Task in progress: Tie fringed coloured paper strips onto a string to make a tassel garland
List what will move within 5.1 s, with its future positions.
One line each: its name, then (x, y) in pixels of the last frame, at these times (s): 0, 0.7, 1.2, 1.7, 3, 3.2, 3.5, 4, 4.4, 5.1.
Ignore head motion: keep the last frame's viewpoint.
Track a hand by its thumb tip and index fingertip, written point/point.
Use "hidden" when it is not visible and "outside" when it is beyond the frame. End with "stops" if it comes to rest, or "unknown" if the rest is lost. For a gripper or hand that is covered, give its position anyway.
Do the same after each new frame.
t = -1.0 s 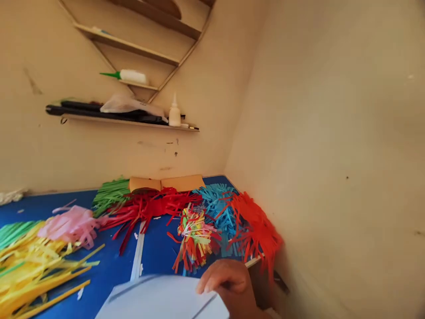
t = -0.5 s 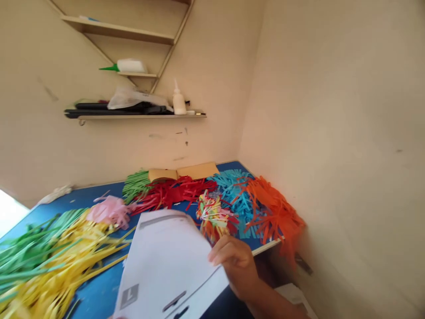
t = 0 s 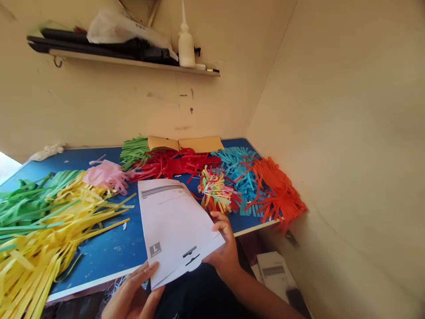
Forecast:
white printed packaging envelope: (174, 229) (169, 206) (169, 202) (171, 201) (158, 196) (157, 197) (162, 194) (191, 183) (209, 269) (214, 252)
left hand: (156, 282)/(152, 268) (172, 281)/(163, 269) unknown
right hand: (199, 258)/(213, 233) (199, 241)/(215, 216) (202, 239)/(216, 212) (202, 237)/(221, 215) (200, 247)/(223, 219) (199, 246)/(223, 219) (202, 244)/(220, 216) (206, 239)/(205, 237) (214, 289)/(208, 244) (242, 209)/(236, 213)

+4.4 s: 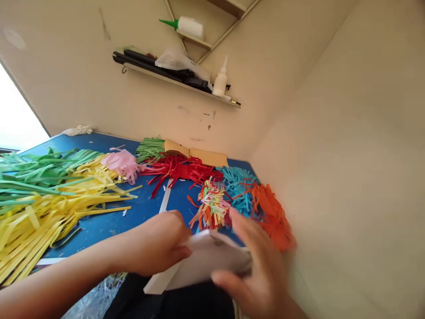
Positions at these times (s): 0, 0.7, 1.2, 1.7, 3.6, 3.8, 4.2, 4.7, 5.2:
white printed packaging envelope: (207, 260) (208, 254) (203, 253) (203, 246) (195, 242) (194, 249) (209, 242) (211, 244) (203, 244)
left hand: (189, 248)/(178, 252) (197, 227)/(201, 227) (181, 227)/(186, 228) unknown
right hand: (212, 273)/(213, 236) (240, 222)/(232, 226) (225, 229)/(219, 230) (221, 230)/(213, 238) (211, 250)/(209, 249) (210, 242)/(208, 231) (229, 214)/(225, 226) (241, 221)/(234, 220) (234, 221)/(228, 223)

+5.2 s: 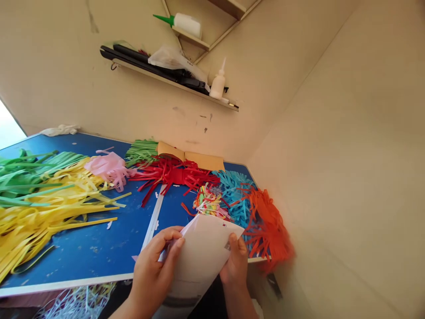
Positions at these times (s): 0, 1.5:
white printed packaging envelope: (198, 261) (188, 267)
left hand: (181, 239)/(181, 238) (192, 238)/(186, 249)
right hand: (232, 233)/(226, 233) (197, 244)/(208, 259)

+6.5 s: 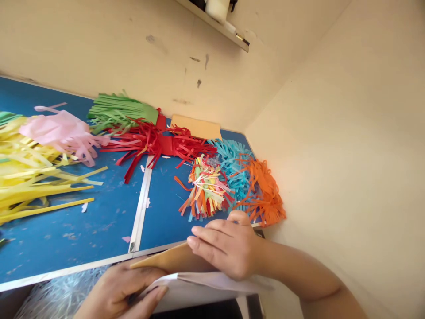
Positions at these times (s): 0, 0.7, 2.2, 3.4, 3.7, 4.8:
white printed packaging envelope: (203, 291) (199, 240) (201, 261) (167, 233) (166, 214) (161, 201)
tan paper sheet: (174, 259) (184, 209) (191, 214) (98, 186) (69, 178) (69, 178)
multicoloured tassel garland bundle: (207, 187) (207, 187) (207, 187) (207, 187) (207, 187) (227, 172)
left hand: (165, 288)/(166, 293) (167, 250)/(166, 249) (180, 254)/(176, 255) (66, 219)/(77, 222) (71, 220)/(52, 188) (170, 228)/(173, 210)
right hand: (200, 250)/(190, 244) (183, 273)/(184, 274) (213, 240)/(223, 233) (233, 221)/(232, 220) (169, 256)/(166, 257) (228, 179)/(228, 157)

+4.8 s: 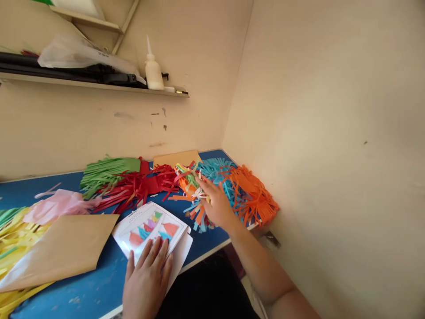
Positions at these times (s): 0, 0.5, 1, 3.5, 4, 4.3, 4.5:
white printed packaging envelope: (153, 237) (158, 231) (159, 231) (178, 264) (198, 238) (160, 272) (165, 265)
multicoloured tassel garland bundle: (196, 191) (197, 218) (198, 244) hidden (211, 208) (162, 253) (166, 240)
left hand: (166, 259)/(167, 242) (170, 253)/(180, 243) (176, 238)/(181, 225) (151, 276)/(150, 254) unknown

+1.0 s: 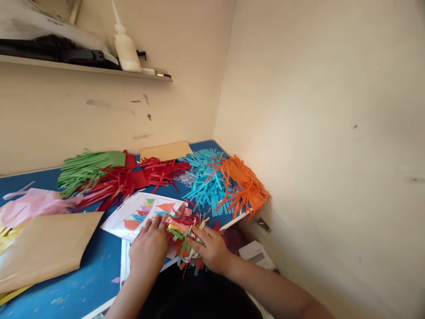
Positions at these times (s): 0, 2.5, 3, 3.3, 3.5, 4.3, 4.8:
white printed packaging envelope: (145, 226) (166, 257) (181, 232) (142, 268) (150, 260) (165, 258) (165, 259)
multicoloured tassel garland bundle: (186, 237) hidden (195, 201) (143, 250) (150, 235) hidden hidden
left hand: (164, 231)/(169, 219) (135, 272)/(136, 249) unknown
right hand: (194, 245)/(186, 240) (193, 221)/(195, 217) (196, 237)/(196, 203) (173, 280)/(181, 231) (175, 263)/(180, 241) (185, 237)/(186, 218) (185, 239)/(189, 220)

